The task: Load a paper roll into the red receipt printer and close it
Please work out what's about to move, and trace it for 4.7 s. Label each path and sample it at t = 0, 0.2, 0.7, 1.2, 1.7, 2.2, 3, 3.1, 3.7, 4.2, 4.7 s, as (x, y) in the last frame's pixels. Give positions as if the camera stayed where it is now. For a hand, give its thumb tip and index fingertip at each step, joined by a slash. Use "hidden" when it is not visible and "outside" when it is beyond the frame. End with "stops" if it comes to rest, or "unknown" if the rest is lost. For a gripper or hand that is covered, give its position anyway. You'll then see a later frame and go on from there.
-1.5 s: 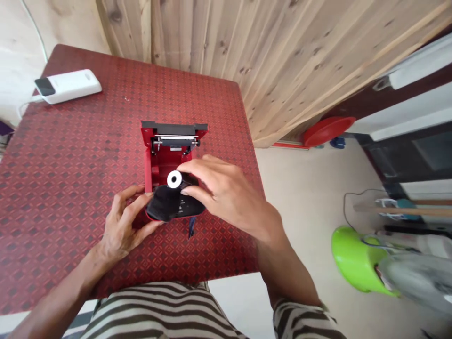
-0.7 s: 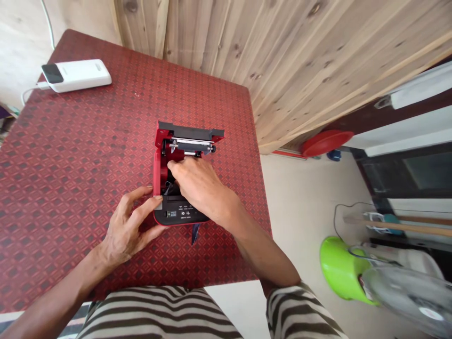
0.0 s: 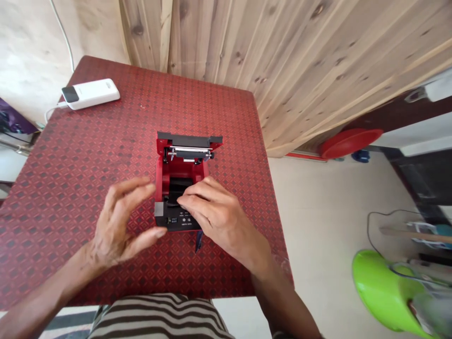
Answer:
red receipt printer with black lid: (184, 181) (184, 181) (185, 187) (185, 190) (186, 192) (186, 192) (186, 192) (186, 192) (184, 181) stops
left hand: (166, 223)/(154, 182) (186, 212)/(162, 127) (181, 237)/(187, 193) (175, 222)/(185, 195) (163, 225)/(160, 204) (162, 225)/(160, 204) (162, 224)/(159, 206) (163, 225)/(159, 206) (166, 228)/(160, 201) (167, 224)/(164, 196) (169, 223)/(165, 196)
right hand: (185, 203)/(178, 206) (189, 209)/(179, 205) (195, 216)/(185, 208) (232, 185)/(231, 170) (217, 183)/(212, 182) (217, 184)/(212, 183) (217, 185)/(212, 183) (216, 185)/(211, 184) (186, 183)/(179, 182) (182, 172)/(173, 168) (188, 181)/(180, 176)

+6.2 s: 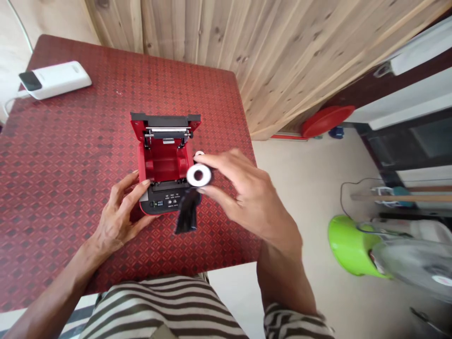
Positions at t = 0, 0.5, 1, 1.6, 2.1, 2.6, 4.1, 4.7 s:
red receipt printer with black lid: (167, 166) (168, 168) (167, 165) (170, 169) (168, 173) (169, 177) (167, 174) (171, 172)
black paper roll with white end: (199, 176) (160, 172) (162, 167) (169, 178) (169, 178) (169, 178) (169, 178) (160, 169)
left hand: (155, 211)/(146, 182) (151, 209)/(146, 183) (155, 216)/(141, 179) (172, 202)/(157, 132) (164, 209)/(167, 181) (161, 209)/(148, 179) (155, 212)/(144, 190) (155, 211)/(143, 190)
right hand: (201, 183)/(193, 166) (163, 164)/(159, 170) (169, 184)/(158, 181) (184, 198)/(175, 193) (185, 197)/(177, 188) (189, 218)/(195, 196) (207, 203)/(203, 191) (164, 166)/(160, 167)

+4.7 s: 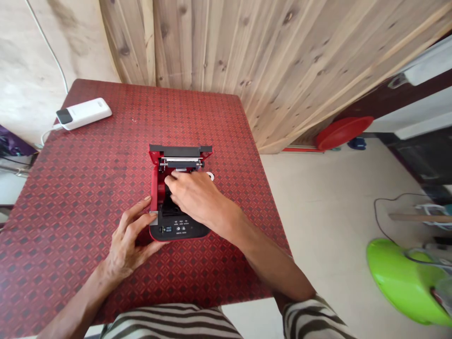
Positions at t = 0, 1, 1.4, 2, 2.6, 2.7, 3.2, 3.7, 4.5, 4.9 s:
black paper roll with white end: (210, 176) (210, 176) (213, 176) (172, 192) (173, 196) (174, 196) (177, 195) hidden hidden hidden
black paper roll with white end: (170, 191) (212, 214) stops
left hand: (165, 233)/(154, 213) (163, 230)/(156, 210) (166, 232)/(156, 210) (167, 236)/(157, 211) (166, 235)/(157, 211) (166, 238)/(157, 211) (161, 210)/(141, 159) (173, 254)/(170, 203) (166, 235)/(163, 212) (162, 236)/(155, 216)
right hand: (174, 188)/(170, 189) (220, 206)/(218, 190) (210, 185)/(210, 174) (183, 191)/(177, 197) (184, 197)/(171, 200) (181, 208)/(167, 208) (183, 211)/(175, 216) (186, 226)/(176, 220) (215, 192)/(209, 192) (213, 192)/(207, 192)

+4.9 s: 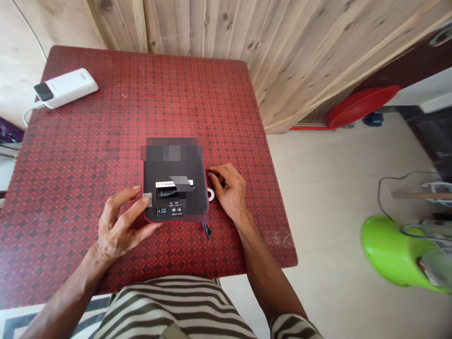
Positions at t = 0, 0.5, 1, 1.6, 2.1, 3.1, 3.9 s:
red receipt printer with black lid: (175, 182) (176, 182) (173, 170) (174, 171) (171, 171) (174, 172) (177, 171)
black paper roll with white end: hidden hidden (171, 173) (167, 172) (206, 159) stops
black paper roll with white end: (210, 195) (210, 195) (210, 195) (210, 195) (210, 195) (238, 193) (170, 175)
right hand: (212, 173)/(205, 173) (212, 173)/(206, 172) (188, 172)/(178, 171) (175, 174)/(170, 172) (203, 165)/(205, 157) (232, 200)/(223, 183) (173, 167)/(170, 175)

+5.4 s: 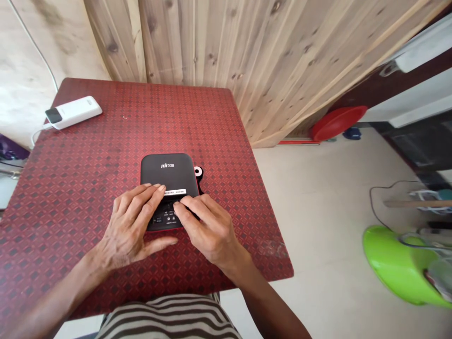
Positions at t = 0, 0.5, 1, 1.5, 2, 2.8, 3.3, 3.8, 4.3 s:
black paper roll with white end: hidden hidden hidden hidden hidden (163, 186) (223, 201) (204, 211) (204, 211)
left hand: (175, 239)/(165, 191) (170, 223)/(170, 192) (152, 228)/(144, 215) (152, 227)/(144, 207) (153, 227)/(145, 208) (157, 227)/(149, 206) stops
right hand: (183, 214)/(171, 210) (185, 213)/(173, 207) (210, 187)/(206, 184) (209, 188)/(207, 183) (210, 187)/(206, 183) (165, 179)/(162, 183) (214, 210)/(215, 194) (208, 218)/(204, 206) (196, 176)/(194, 167)

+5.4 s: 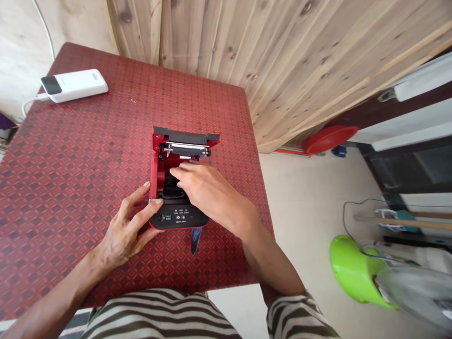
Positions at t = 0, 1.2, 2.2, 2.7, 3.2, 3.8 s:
red receipt printer with black lid: (181, 179) (180, 187) (180, 188) (180, 189) (180, 179) (180, 181)
left hand: (159, 223)/(159, 200) (173, 231)/(176, 189) (157, 224)/(156, 207) (157, 223)/(155, 203) (160, 221)/(155, 204) (158, 222)/(151, 203)
right hand: (179, 180)/(172, 182) (188, 214)/(179, 209) (216, 182)/(210, 181) (216, 182)/(210, 181) (216, 182)/(210, 181) (177, 172)/(170, 175)

